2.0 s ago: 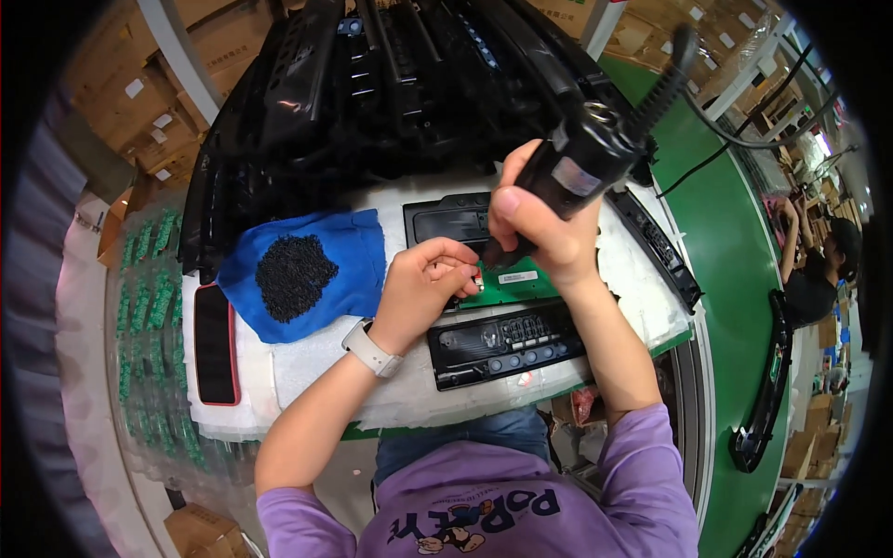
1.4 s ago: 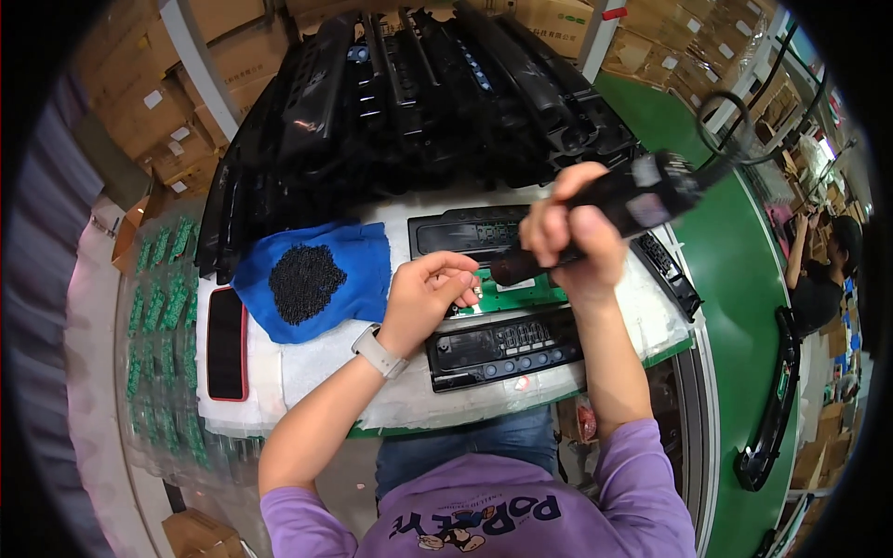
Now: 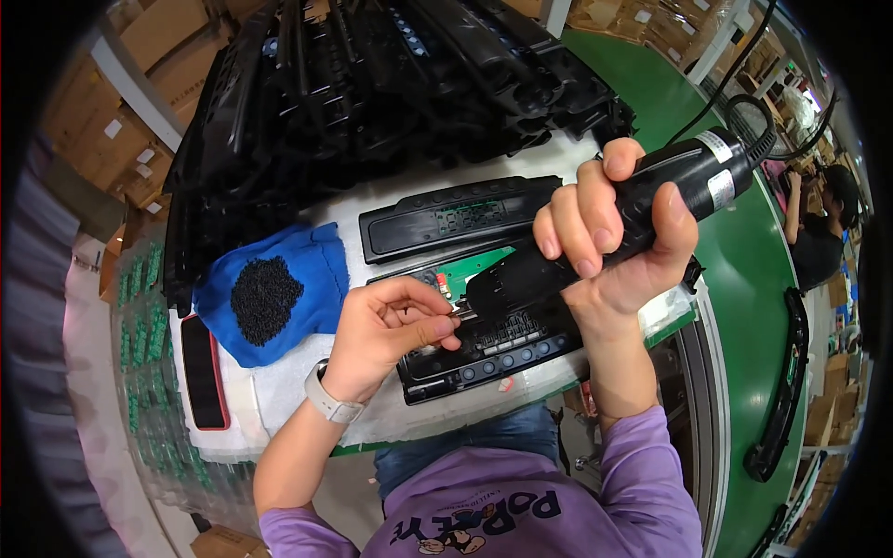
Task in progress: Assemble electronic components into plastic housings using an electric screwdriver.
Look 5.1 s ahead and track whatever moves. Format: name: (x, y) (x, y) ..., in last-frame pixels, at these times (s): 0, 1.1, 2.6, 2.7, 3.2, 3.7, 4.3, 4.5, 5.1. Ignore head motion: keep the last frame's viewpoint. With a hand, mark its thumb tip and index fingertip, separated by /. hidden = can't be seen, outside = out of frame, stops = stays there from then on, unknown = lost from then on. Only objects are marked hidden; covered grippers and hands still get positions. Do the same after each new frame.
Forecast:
black electric screwdriver: (614, 223) (633, 197) (612, 248) (608, 245) (666, 213) (654, 235) (632, 262) (645, 241) (626, 247)
left hand: (447, 325)/(446, 308) (401, 271)/(417, 262) (462, 308)/(463, 307) (459, 312)/(461, 314) (268, 288)/(246, 283) (254, 262)/(249, 266) (404, 279)/(403, 278) (433, 297)/(439, 296) (451, 319)/(450, 312)
right hand: (677, 184)/(623, 156) (585, 212)/(568, 186) (703, 213)/(650, 181) (698, 213)/(642, 180) (627, 237)/(600, 194) (585, 273)/(580, 229) (541, 298)/(554, 256) (699, 247)/(649, 205) (699, 237)/(646, 204)

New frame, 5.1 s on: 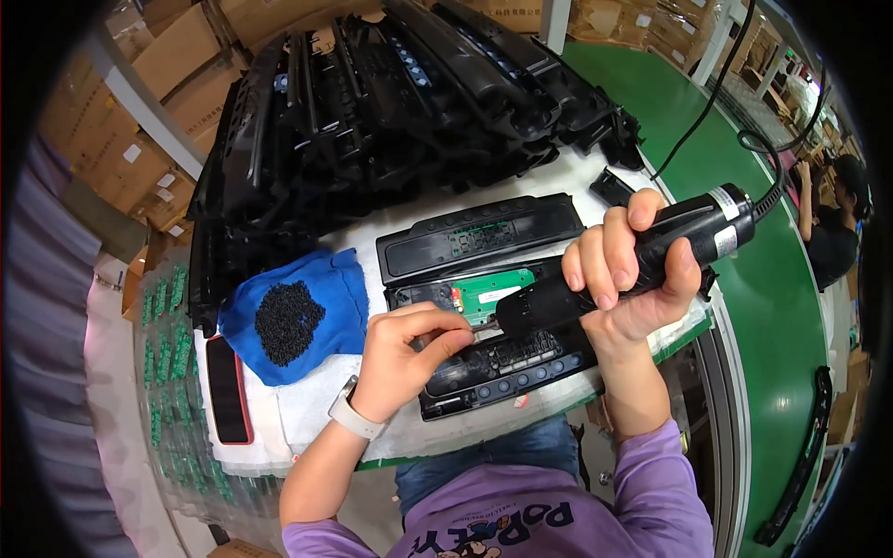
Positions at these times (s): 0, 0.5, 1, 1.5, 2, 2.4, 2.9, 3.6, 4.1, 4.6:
black electric screwdriver: (628, 261) (627, 249) (693, 205) (679, 219) (741, 267) (657, 240) (658, 240) (678, 275) stops
black housing with green circuit board: (486, 296) (486, 296) (486, 296) (486, 296) (486, 296) (504, 294) (512, 264) (473, 230) (478, 260) (782, 308)
black plastic panel housing: (479, 237) (479, 237) (479, 237) (479, 237) (479, 237) (479, 237) (479, 237) (462, 257) (463, 232) (773, 315)
black housing with blue buttons: (508, 367) (508, 367) (508, 367) (508, 367) (508, 367) (508, 367) (508, 367) (544, 342) (535, 343) (548, 339)
left hand: (466, 338)/(465, 331) (467, 337)/(469, 330) (419, 300)/(422, 301) (434, 309)/(436, 306) (321, 298)/(316, 298) (434, 332)/(422, 308) (447, 316)/(434, 315) (516, 377)/(514, 318) (510, 392)/(516, 344) (515, 388)/(520, 340)
right hand: (699, 245)/(644, 216) (680, 203)/(640, 191) (637, 215)/(621, 196) (590, 245)/(595, 232) (654, 294)/(661, 247) (630, 260)/(651, 221) (621, 256)/(643, 220) (519, 225)/(532, 184) (524, 275)/(524, 221) (763, 338)/(780, 320)

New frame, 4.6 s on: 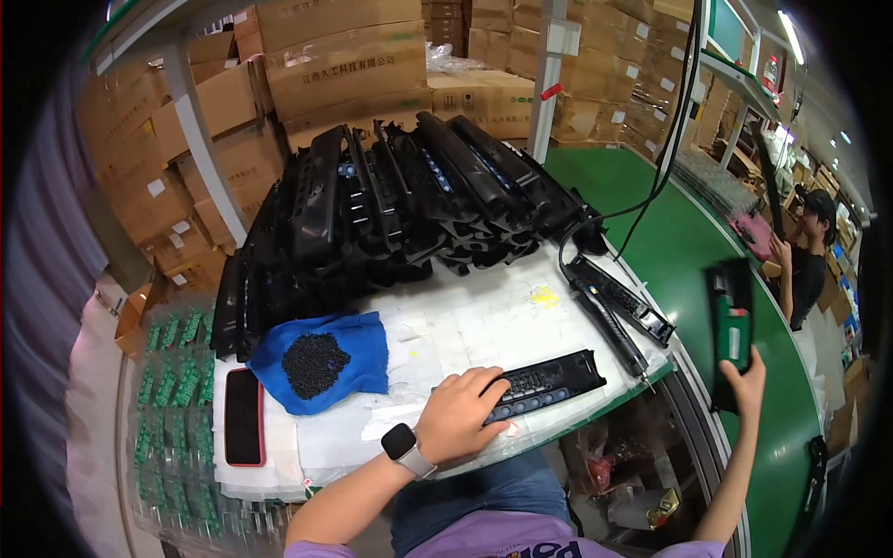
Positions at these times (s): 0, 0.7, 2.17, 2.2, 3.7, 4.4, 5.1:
black housing with green circuit board: (734, 335) (786, 436) stops
black plastic panel housing: (716, 335) (775, 445) (775, 445) (775, 445) hidden hidden hidden
black housing with blue buttons: (527, 388) (505, 366) (490, 386) (489, 389) (484, 400) stops
rubber button strip: hidden hidden hidden hidden (459, 369) (443, 303) (447, 307)
left hand: (503, 425)/(505, 385) (485, 408)/(484, 371) (458, 424)/(467, 390) (459, 425)/(467, 392) (404, 308)/(400, 307) (432, 316)/(430, 300) (431, 335)/(423, 317)
right hand: (721, 365)/(736, 347) (720, 308)/(733, 281) (579, 350)/(581, 334) (566, 349)/(567, 336) (509, 299)/(520, 288) (478, 300)/(468, 289) (484, 311)/(470, 302)

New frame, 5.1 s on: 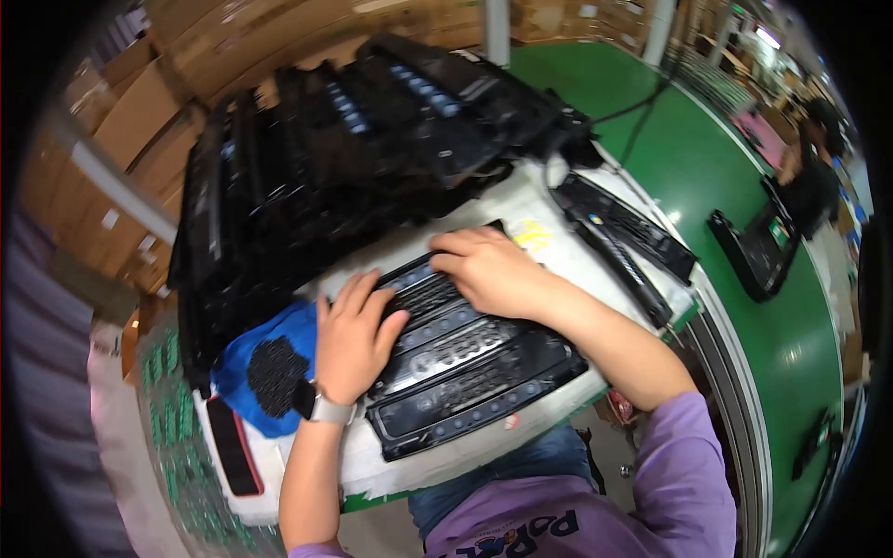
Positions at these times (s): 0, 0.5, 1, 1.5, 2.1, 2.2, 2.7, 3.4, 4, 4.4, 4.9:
black housing with blue buttons: (477, 393) (498, 380) (485, 365) (486, 361) (465, 375) stops
black housing with blue buttons: (426, 109) (426, 109) (426, 109) (418, 97) (499, 416) (495, 436) (501, 425) stops
stack of green circuit boards: hidden hidden hidden hidden hidden hidden hidden (203, 399) (185, 405) (173, 403) (173, 418)
left hand: (400, 316)/(387, 292) (496, 437)/(488, 351) (496, 423)/(487, 339) (490, 411)/(476, 334) (359, 492)/(334, 403) (424, 512)/(383, 443) (445, 490)/(414, 458) (207, 409)/(196, 407) (197, 412)/(188, 413) (182, 417)/(169, 414) (183, 434)/(168, 427)
right hand: (462, 271)/(442, 263) (488, 246)/(482, 237) (477, 211)/(454, 179) (502, 141)/(485, 127) (631, 397)/(635, 398) (607, 406)/(604, 409) (585, 407)/(587, 379) (392, 514)/(374, 516) (347, 516)/(329, 516) (333, 518)/(318, 514) (331, 519)/(315, 513)

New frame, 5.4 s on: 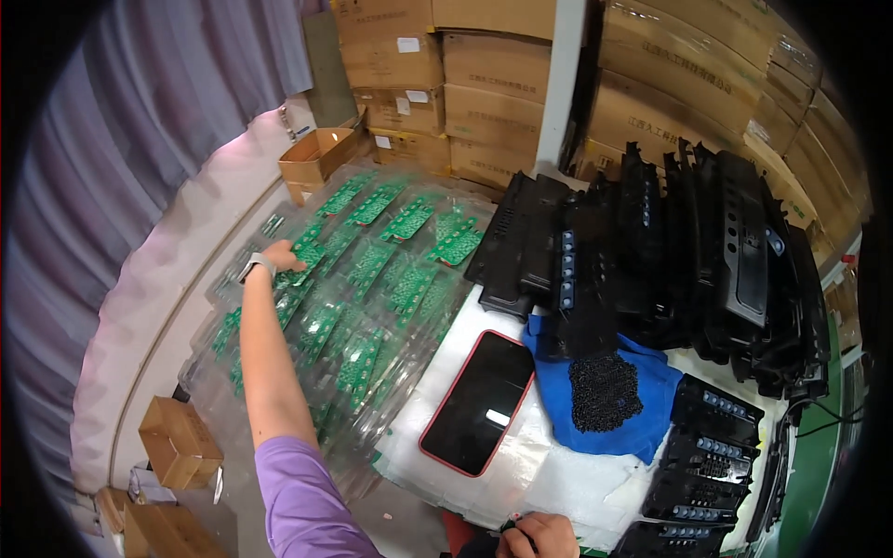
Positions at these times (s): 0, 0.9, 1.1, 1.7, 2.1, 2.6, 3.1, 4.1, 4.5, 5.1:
stack of green circuit boards: (304, 254) (283, 237) (269, 224) (648, 551) (707, 525) (687, 411) (685, 415) stops
green circuit board: hidden hidden hidden (674, 524) (736, 491) (717, 409) stops
left hand: (301, 264)/(290, 249) (288, 255)/(279, 249) (290, 241)/(280, 236) outside/(645, 538) (703, 549)/(714, 509) (695, 419)/(693, 397) (695, 430)/(690, 404) (693, 434)/(683, 406) (690, 435)/(686, 405) (686, 438)/(686, 408)
right hand: (506, 542)/(511, 529) (498, 538)/(504, 531) (494, 535)/(501, 527) outside/(675, 548) (739, 512)/(739, 512) (726, 440)/(732, 430) (729, 433)/(736, 429) (722, 439)/(728, 418) (721, 443)/(730, 429) (721, 442)/(731, 434)

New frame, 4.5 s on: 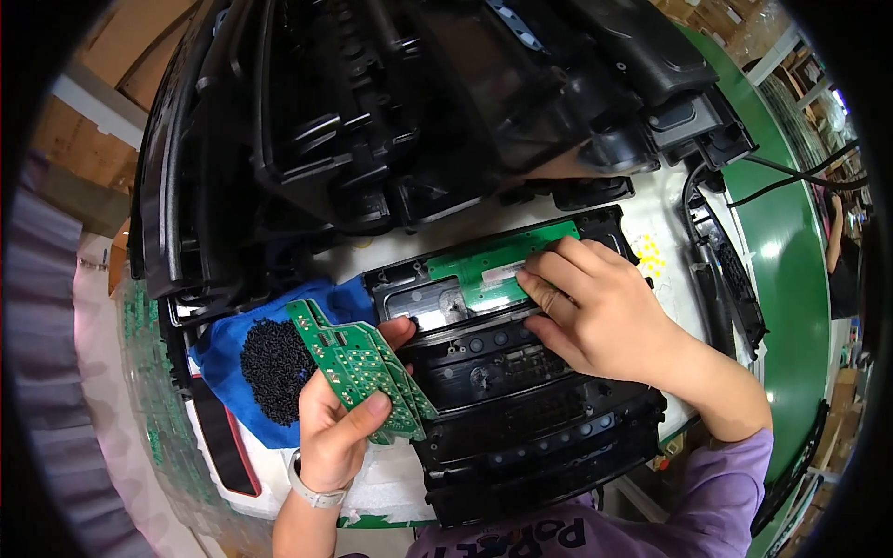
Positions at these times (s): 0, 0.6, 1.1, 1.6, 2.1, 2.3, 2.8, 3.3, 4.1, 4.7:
stack of green circuit boards: (363, 371) (367, 369) (370, 371) (368, 368) (345, 368) (353, 383) (360, 398) (365, 392) (367, 396) (342, 420)
green circuit board: hidden hidden hidden hidden hidden hidden (421, 317) (534, 333) (527, 337) (537, 377)
left hand: (387, 399)/(386, 334) (395, 397)/(394, 335) (398, 402)/(390, 336) (398, 403)/(391, 337) (364, 387)/(370, 339) (356, 399)/(368, 350) (322, 380)/(368, 345) (342, 373)/(378, 349) (341, 382)/(375, 363) (302, 409)/(337, 375)
right hand: (546, 319)/(545, 294) (546, 316)/(556, 297) (553, 319)/(526, 277) (556, 315)/(535, 272) (540, 323)/(530, 299) (451, 410)/(425, 379) (521, 353)/(521, 349) (595, 356)/(592, 346) (568, 370)/(581, 356) (417, 435)/(431, 422)

